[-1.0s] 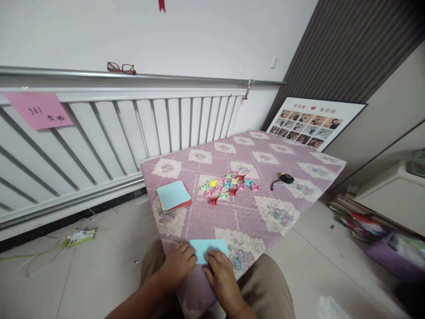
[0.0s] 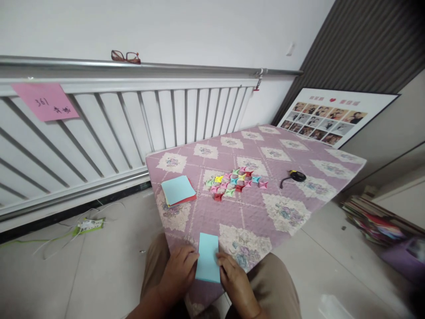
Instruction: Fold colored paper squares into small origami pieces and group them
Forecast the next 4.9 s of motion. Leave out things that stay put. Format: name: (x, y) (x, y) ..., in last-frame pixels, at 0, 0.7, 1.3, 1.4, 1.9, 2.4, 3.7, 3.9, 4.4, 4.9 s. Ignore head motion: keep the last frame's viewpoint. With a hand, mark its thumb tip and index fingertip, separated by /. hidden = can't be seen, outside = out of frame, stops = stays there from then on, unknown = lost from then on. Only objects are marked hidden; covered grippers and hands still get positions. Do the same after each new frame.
light blue folded paper: (209, 257) (209, 250) stops
left hand: (191, 263)/(198, 256) (197, 258)/(198, 262) (200, 252)/(198, 259) (200, 252)/(198, 259) (201, 250)/(198, 257) (202, 249)/(197, 252) (210, 257)/(215, 255) (210, 256)/(215, 255) (208, 256)/(215, 255) (204, 256)/(213, 252)
right hand: (223, 264)/(214, 263) (220, 261)/(217, 262) (219, 254)/(219, 262) (219, 254)/(220, 263) (219, 253)/(220, 263) (219, 252)/(220, 260) (221, 254)/(218, 256) (220, 255)/(219, 257) (213, 272)/(208, 259) (211, 278)/(209, 262)

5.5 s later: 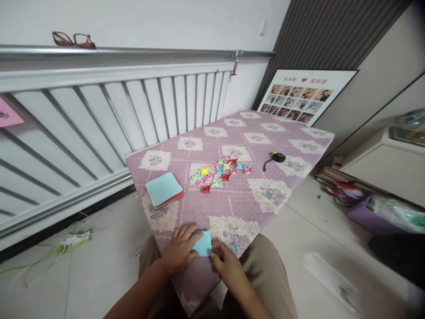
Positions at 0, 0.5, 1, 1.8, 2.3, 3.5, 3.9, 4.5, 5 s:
left hand: (194, 251)/(202, 234) (196, 252)/(203, 236) (196, 251)/(203, 237) (197, 254)/(204, 238) (196, 253)/(203, 238) (197, 257)/(203, 244) (199, 282)/(203, 256) (198, 281)/(199, 253) (189, 275)/(190, 249)
right hand: (210, 253)/(210, 247) (208, 256)/(208, 257) (210, 262)/(209, 264) (210, 266)/(205, 264) (212, 273)/(204, 263) (207, 289)/(201, 260) (214, 289)/(206, 261) (214, 255)/(213, 241) (215, 257)/(214, 259)

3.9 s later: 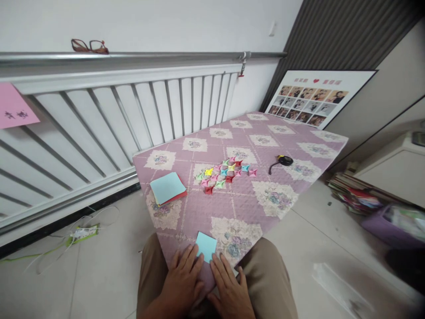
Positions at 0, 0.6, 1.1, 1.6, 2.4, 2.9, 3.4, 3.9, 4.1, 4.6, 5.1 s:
light blue folded paper: (206, 246) (205, 247) (207, 246) (203, 257) (203, 255) (203, 253) stops
left hand: (199, 281)/(204, 256) (198, 280)/(199, 253) (189, 273)/(191, 248) (184, 273)/(190, 260) (182, 266)/(189, 265) (184, 256)/(183, 261) (186, 255)/(181, 258) (186, 254)/(181, 256) (186, 253)/(182, 255) (186, 254)/(181, 254) (191, 266)/(194, 262)
right hand: (214, 290)/(207, 261) (215, 256)/(215, 242) (215, 258)/(215, 260) (207, 268)/(202, 271) (203, 269)/(202, 274) (204, 262)/(206, 270) stops

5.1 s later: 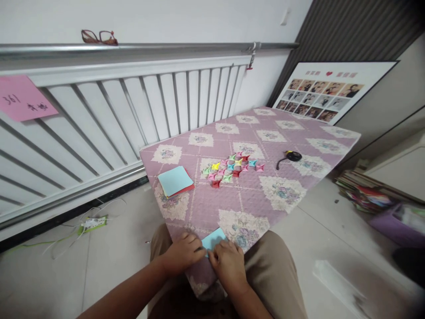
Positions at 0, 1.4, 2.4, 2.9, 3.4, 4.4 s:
left hand: (200, 254)/(203, 252) (186, 257)/(194, 252) (185, 254)/(189, 255) (198, 252)/(198, 252) (197, 250)/(199, 249) (211, 255)/(214, 240)
right hand: (212, 250)/(215, 256) (216, 271)/(211, 260) (214, 259)/(215, 260) (213, 257)/(215, 258) (214, 256)/(216, 258) (223, 241)/(225, 250)

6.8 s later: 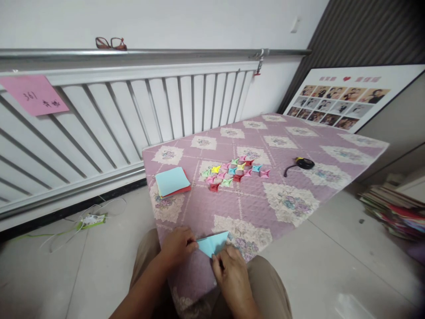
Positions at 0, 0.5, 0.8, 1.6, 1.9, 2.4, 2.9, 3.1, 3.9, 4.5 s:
left hand: (195, 242)/(194, 245) (196, 245)/(192, 248) (196, 245)/(191, 248) (197, 244)/(191, 245) (196, 244)/(192, 243) (199, 249)/(205, 246) (203, 256)/(211, 251) (202, 255)/(210, 250) (199, 268)/(205, 254) (192, 266)/(196, 249)
right hand: (217, 255)/(218, 265) (218, 254)/(217, 261) (218, 253)/(217, 260) (217, 252)/(217, 259) (217, 252)/(216, 258) (217, 252)/(216, 258) (223, 256)/(217, 254) (214, 269)/(207, 259) (211, 271)/(205, 257) (219, 272)/(214, 261)

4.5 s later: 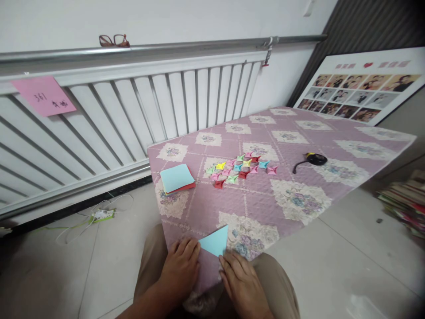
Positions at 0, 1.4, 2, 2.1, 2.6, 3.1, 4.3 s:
light blue folded paper: (216, 242) (216, 244) (215, 254) (212, 259) (208, 273) (218, 307) (219, 311)
left hand: (196, 261)/(200, 245) (196, 266)/(194, 247) (212, 268)/(215, 266) (211, 266)/(212, 265) (210, 275)/(210, 276) (215, 298)/(219, 291) (213, 305)/(218, 297)
right hand: (223, 268)/(218, 257) (220, 252)/(231, 236) (226, 274)/(233, 250) (239, 273)/(239, 253) (225, 289)/(223, 286) (229, 314)/(221, 298) (224, 303)/(221, 298)

